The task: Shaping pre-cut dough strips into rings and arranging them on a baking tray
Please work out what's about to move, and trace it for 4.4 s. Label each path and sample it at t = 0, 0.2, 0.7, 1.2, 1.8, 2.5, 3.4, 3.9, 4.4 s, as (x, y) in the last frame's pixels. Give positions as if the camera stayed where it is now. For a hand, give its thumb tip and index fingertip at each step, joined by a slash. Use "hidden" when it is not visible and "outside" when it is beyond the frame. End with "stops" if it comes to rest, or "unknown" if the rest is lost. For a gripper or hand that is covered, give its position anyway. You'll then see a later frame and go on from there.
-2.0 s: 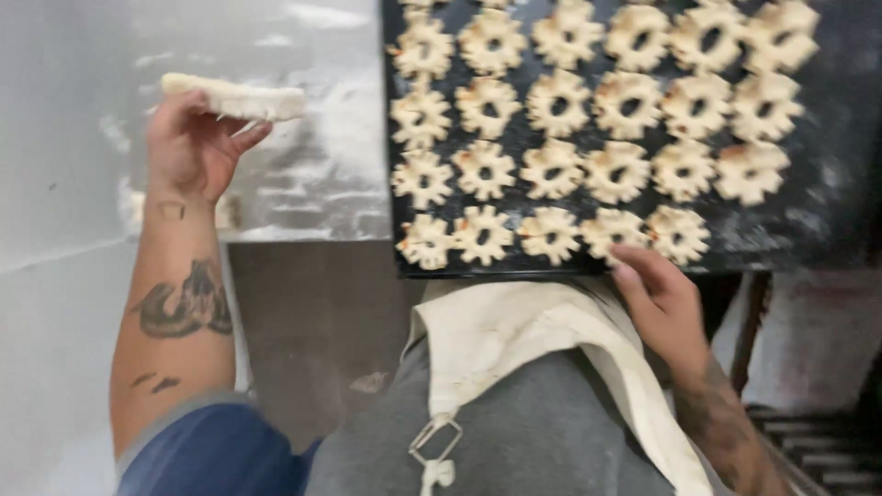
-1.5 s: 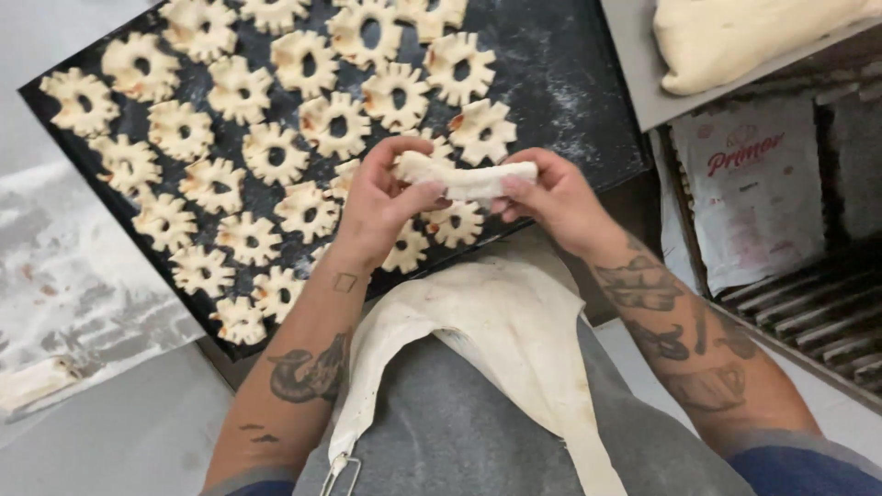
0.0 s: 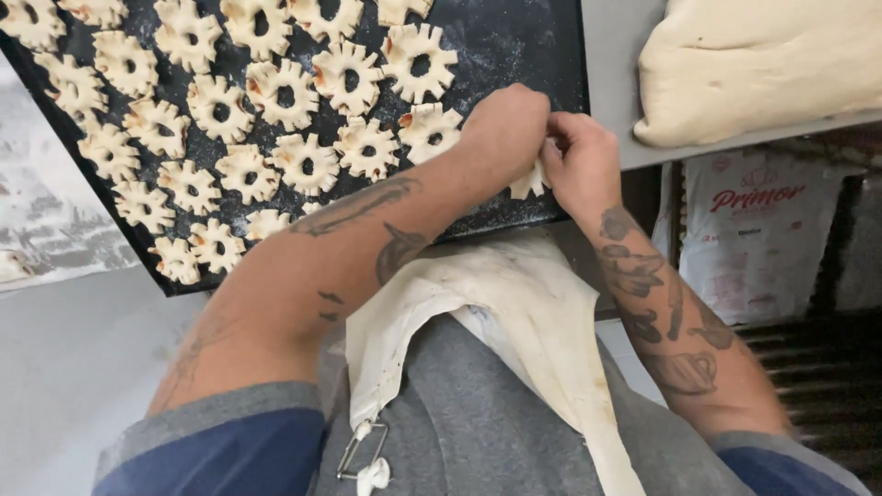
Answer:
notched dough strip: (528, 179) (512, 186) (460, 211) stops
notched dough strip: outside outside outside outside outside (130, 204) (528, 172) (534, 153) (528, 158)
left hand: (521, 141)/(524, 138) (497, 190)/(481, 173) (437, 181)/(437, 181) (172, 194)/(171, 177) outside (124, 182)/(127, 162) (508, 157)/(509, 119) (519, 139)/(526, 110) (532, 103)/(542, 106)
right hand: (547, 149)/(538, 132) (533, 169)/(545, 140) (478, 220)/(472, 204) (501, 218)/(504, 204) (397, 281)/(400, 268) (271, 235)/(279, 168) (556, 166)/(567, 144) (546, 129)/(551, 111) (544, 122)/(543, 126)

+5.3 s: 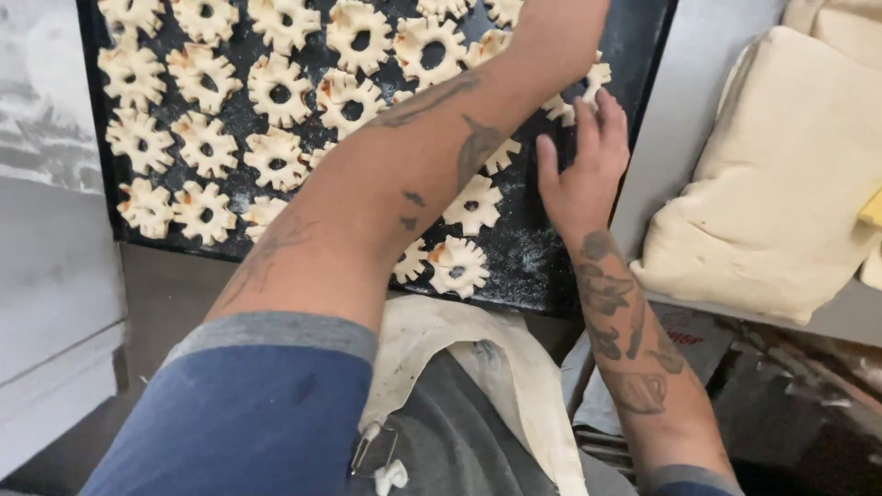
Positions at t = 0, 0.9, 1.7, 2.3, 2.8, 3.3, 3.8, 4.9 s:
notched dough strip: hidden outside (124, 87) (580, 260) (571, 255) (565, 246) (579, 213) (460, 139)
left hand: (577, 31)/(590, 25) outside (147, 111)/(164, 84) (536, 226)/(544, 203) (549, 227)/(566, 186) (547, 237)/(560, 212) (560, 189)/(550, 172) outside
right hand: (549, 136)/(584, 98) (488, 248)/(498, 242) (191, 148)/(226, 83) (561, 272)/(571, 253) (568, 253)/(583, 235) (563, 232)/(572, 216) (565, 243)/(602, 221) (488, 277)/(504, 269)

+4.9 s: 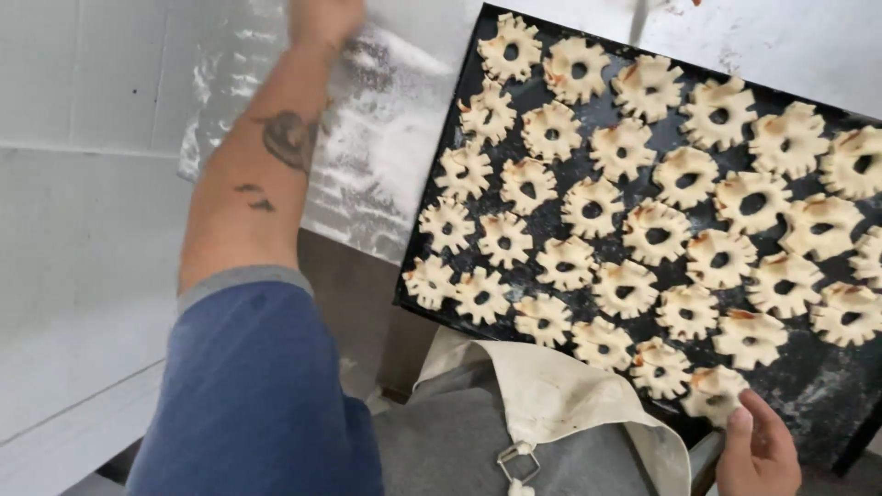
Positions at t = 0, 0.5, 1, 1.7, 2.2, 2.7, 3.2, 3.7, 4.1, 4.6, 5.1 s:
notched dough strip: hidden outside (408, 163) (411, 156) (396, 159) (633, 320) (853, 431) (795, 401) (821, 416) (856, 422) (785, 407)
left hand: (399, 7)/(403, 14) outside (382, 152)/(376, 132) (396, 180)/(396, 161) (377, 177)/(369, 163) (621, 318)/(614, 283) (829, 406)/(827, 385) (774, 386)/(800, 365) (804, 400)/(795, 367) (855, 410)/(849, 388) (786, 377)/(787, 368)
right hand: (740, 406)/(746, 398) (638, 372)/(649, 361) (614, 374)/(618, 355) (609, 373)/(610, 354) (610, 371)/(612, 355) (642, 348)/(665, 296) (866, 452)/(871, 431) (816, 402)/(831, 391) (850, 413)/(867, 398) outside (811, 405)/(818, 389)

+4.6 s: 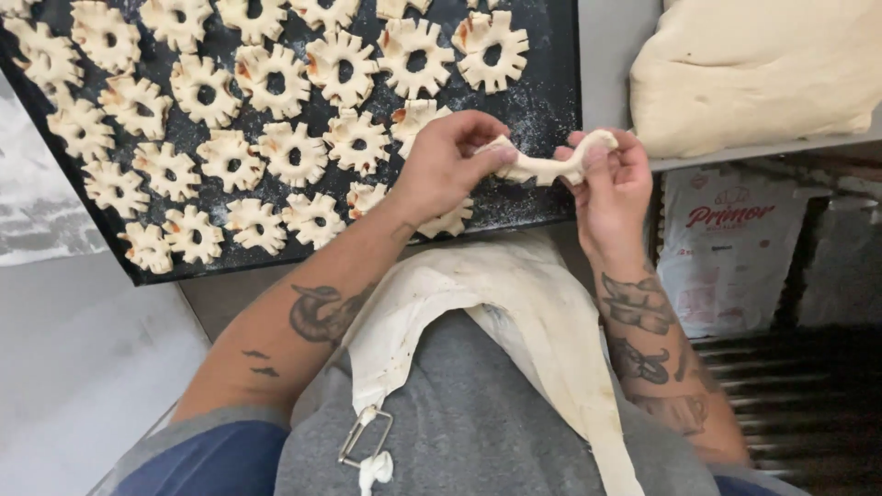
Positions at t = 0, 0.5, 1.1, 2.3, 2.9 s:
notched dough strip: (546, 167) (514, 187) (525, 162) (497, 124) (510, 120)
left hand: (513, 157)/(507, 137) (506, 157)/(505, 147) (505, 156)/(513, 127) (472, 112)/(464, 110) (479, 93)/(480, 91)
right hand: (593, 149)/(606, 135) (535, 171)/(531, 152) (532, 143)/(529, 127) (466, 217)/(492, 142) (470, 223)/(488, 146)

